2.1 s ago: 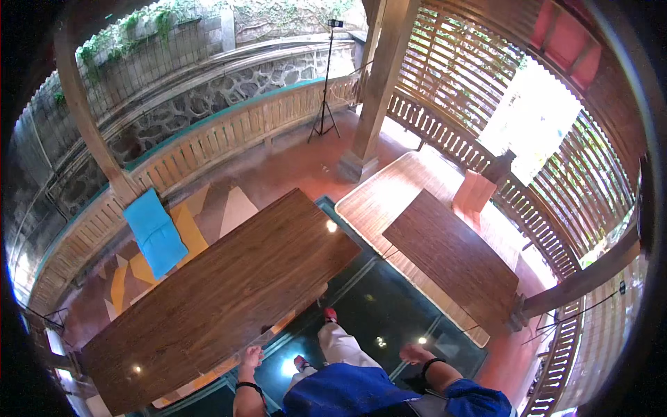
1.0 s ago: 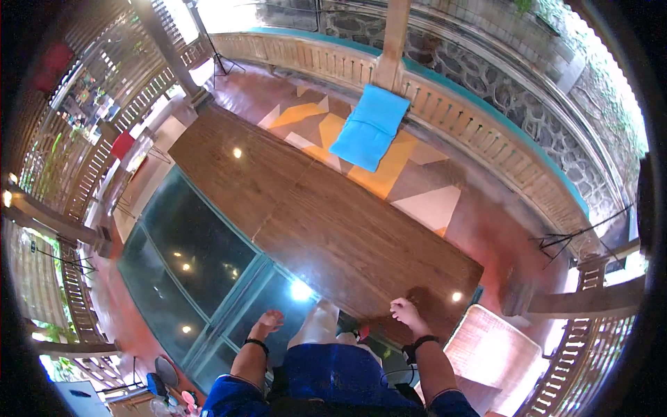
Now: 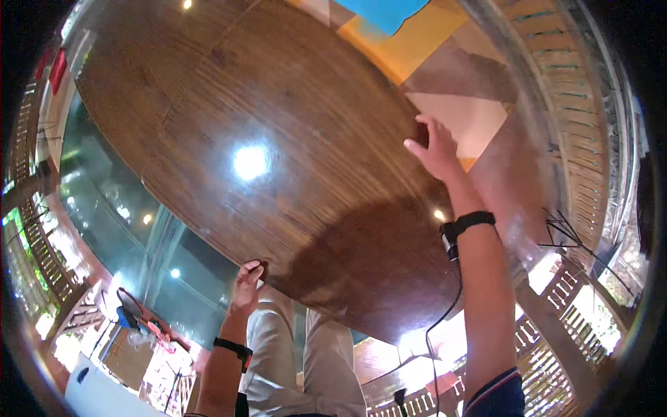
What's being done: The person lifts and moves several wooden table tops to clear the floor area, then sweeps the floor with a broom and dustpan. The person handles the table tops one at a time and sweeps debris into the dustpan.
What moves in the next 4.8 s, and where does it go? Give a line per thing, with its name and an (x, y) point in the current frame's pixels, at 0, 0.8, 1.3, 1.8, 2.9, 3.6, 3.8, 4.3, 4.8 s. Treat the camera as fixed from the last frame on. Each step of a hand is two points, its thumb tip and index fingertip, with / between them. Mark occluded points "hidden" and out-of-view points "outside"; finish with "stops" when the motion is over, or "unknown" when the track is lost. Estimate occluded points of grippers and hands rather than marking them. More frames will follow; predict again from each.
wooden table with hairpin legs: (302, 188) (321, 179) (364, 178) (556, 169) hidden (632, 236) (632, 230) (628, 206) (621, 195)
left hand: (259, 269)/(257, 264) (263, 279)/(260, 277) (266, 284)/(262, 282) (282, 304)/(281, 288) unknown
right hand: (410, 142)/(422, 118) (429, 144)/(434, 130) (489, 173)/(496, 158) (602, 306)/(614, 295) (587, 355)/(591, 349) (589, 307)/(590, 304) (591, 294)/(592, 292) (599, 275)/(599, 273) (596, 260)/(597, 256)

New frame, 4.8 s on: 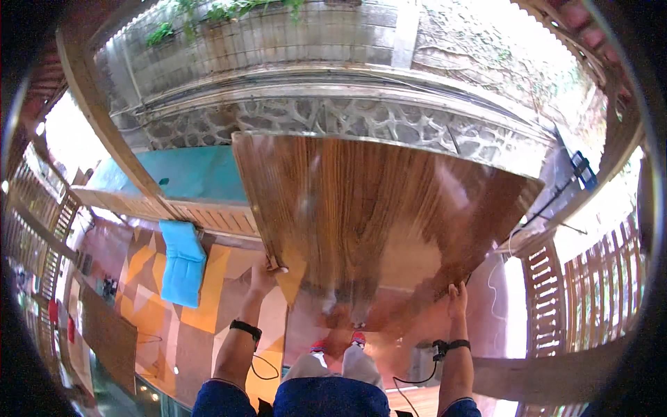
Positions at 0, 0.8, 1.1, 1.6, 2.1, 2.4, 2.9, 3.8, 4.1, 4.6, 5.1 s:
wooden table with hairpin legs: (370, 229) (369, 237) (368, 240) (368, 247) (367, 244) (368, 242) (363, 234) (378, 250) stops
left hand: (284, 271)/(279, 256) (302, 265)/(293, 251) (303, 266)/(290, 248) (296, 274)/(284, 259) (281, 262)/(280, 257) (293, 262)/(282, 253) (283, 277)/(275, 265) (265, 387)/(265, 386) (266, 415)/(268, 414) outside outside
right hand: (451, 287)/(455, 278) (445, 275)/(443, 275) (441, 274)/(439, 272) (438, 276)/(438, 276) (437, 275)/(441, 275) (441, 264)/(442, 259) (443, 260)/(444, 253) (381, 306)/(379, 303) (339, 317)/(338, 313) (289, 326)/(288, 325) (198, 332)/(198, 331)

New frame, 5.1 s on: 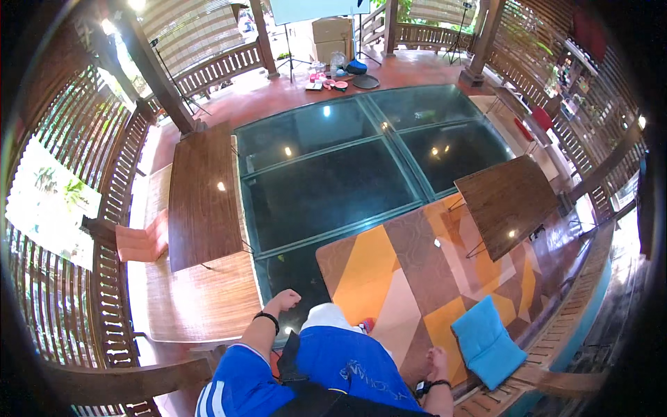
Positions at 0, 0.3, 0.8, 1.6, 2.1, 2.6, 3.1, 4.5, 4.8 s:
left hand: (301, 299)/(297, 305) (310, 305)/(307, 311) (352, 214)/(351, 217) (381, 151)/(379, 154) (399, 115)/(396, 120) (432, 101)/(430, 102) (461, 101)/(458, 103) (533, 164)/(530, 167) (540, 197)/(540, 199)
right hand: (433, 349)/(433, 348) (440, 312)/(439, 310) (449, 303)/(447, 306) (479, 225)/(477, 228) (480, 175)/(480, 179) (472, 183)/(470, 188) (501, 171)/(500, 174) (462, 149)/(462, 149) (480, 163)/(472, 166)

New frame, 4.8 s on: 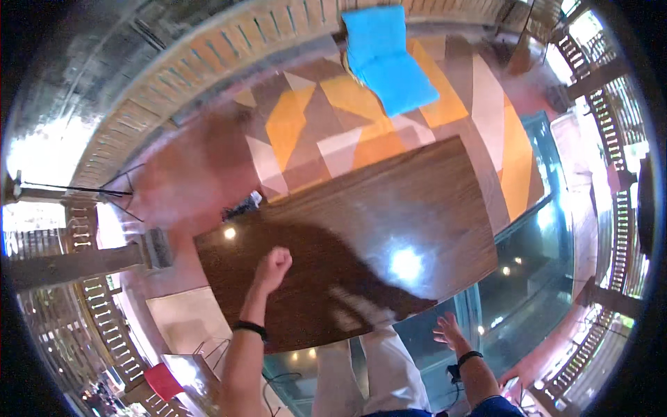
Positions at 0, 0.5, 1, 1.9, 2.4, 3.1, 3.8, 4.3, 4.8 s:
wooden table with hairpin legs: (354, 248) (351, 248) (350, 249) (222, 175) (85, 140) (67, 114) (72, 107) (87, 85) (105, 73)
left hand: (290, 259)/(287, 255) (326, 200)/(319, 190) (315, 207)/(310, 201) (100, 259)/(93, 249) (56, 271)/(55, 270) (43, 240)/(41, 239) (59, 197)/(56, 201) (69, 174)/(67, 173) (79, 159)/(79, 160)
right hand: (439, 320)/(443, 314) (411, 315)/(416, 316) (419, 316)/(430, 317) (386, 251)/(425, 220) (226, 183)/(294, 95) (116, 58)/(144, 30) (96, 73)/(104, 53) (110, 64)/(116, 45) (130, 64)/(139, 45)

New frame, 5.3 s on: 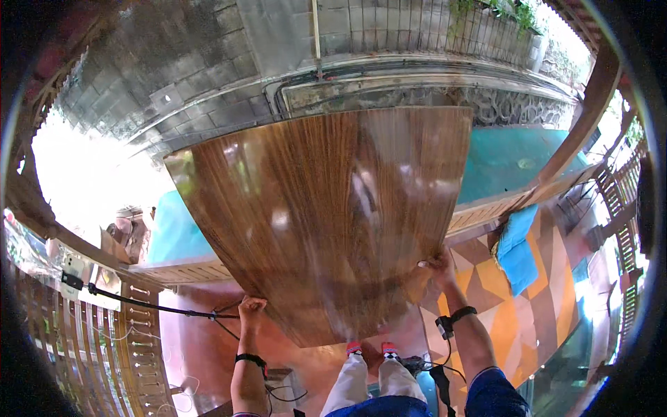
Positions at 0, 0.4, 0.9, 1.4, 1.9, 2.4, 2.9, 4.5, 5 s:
wooden table with hairpin legs: (333, 214) (329, 221) (330, 227) (329, 234) (327, 258) (329, 263) (329, 258) (321, 336) (321, 336)
left hand: (265, 303)/(264, 304) (263, 303)/(261, 304) (269, 302)/(270, 304) (271, 305)/(272, 307) (271, 316)/(275, 319) (257, 317)/(259, 315) (265, 318)/(264, 316) (383, 344)/(380, 339) (454, 386)/(450, 383)
right hand: (420, 264)/(430, 242) (411, 264)/(423, 243) (411, 270)/(422, 251) (413, 270)/(422, 253) (414, 280)/(425, 260) (410, 280)/(417, 267) (408, 291)/(423, 269) outside outside

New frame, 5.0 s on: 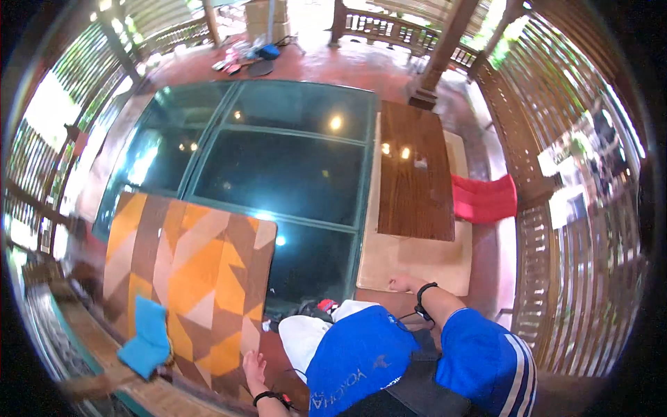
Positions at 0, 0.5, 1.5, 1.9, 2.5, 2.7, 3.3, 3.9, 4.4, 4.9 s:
wooden table with a scuffed patch: (415, 172) (415, 172) (415, 172) (415, 172) (415, 172) (415, 172) (409, 159) (412, 131) (405, 60) (385, 13)
left hand: (249, 353)/(252, 350) (221, 290)/(225, 291) (293, 145)/(292, 150) (322, 118)/(320, 123) (360, 123)/(357, 126) (365, 132)/(362, 133) (369, 135)/(368, 132) (371, 119)/(368, 117) (364, 60)/(361, 59) (346, 12)/(344, 11)
right hand: (387, 287)/(387, 283) (377, 276)/(378, 278) (398, 247)/(399, 249) (409, 188)/(410, 192) (425, 173)/(428, 178) (436, 168)/(443, 172) (438, 159)/(442, 158) (447, 133)/(452, 130) (442, 66)/(448, 62) (414, 33)/(425, 27)

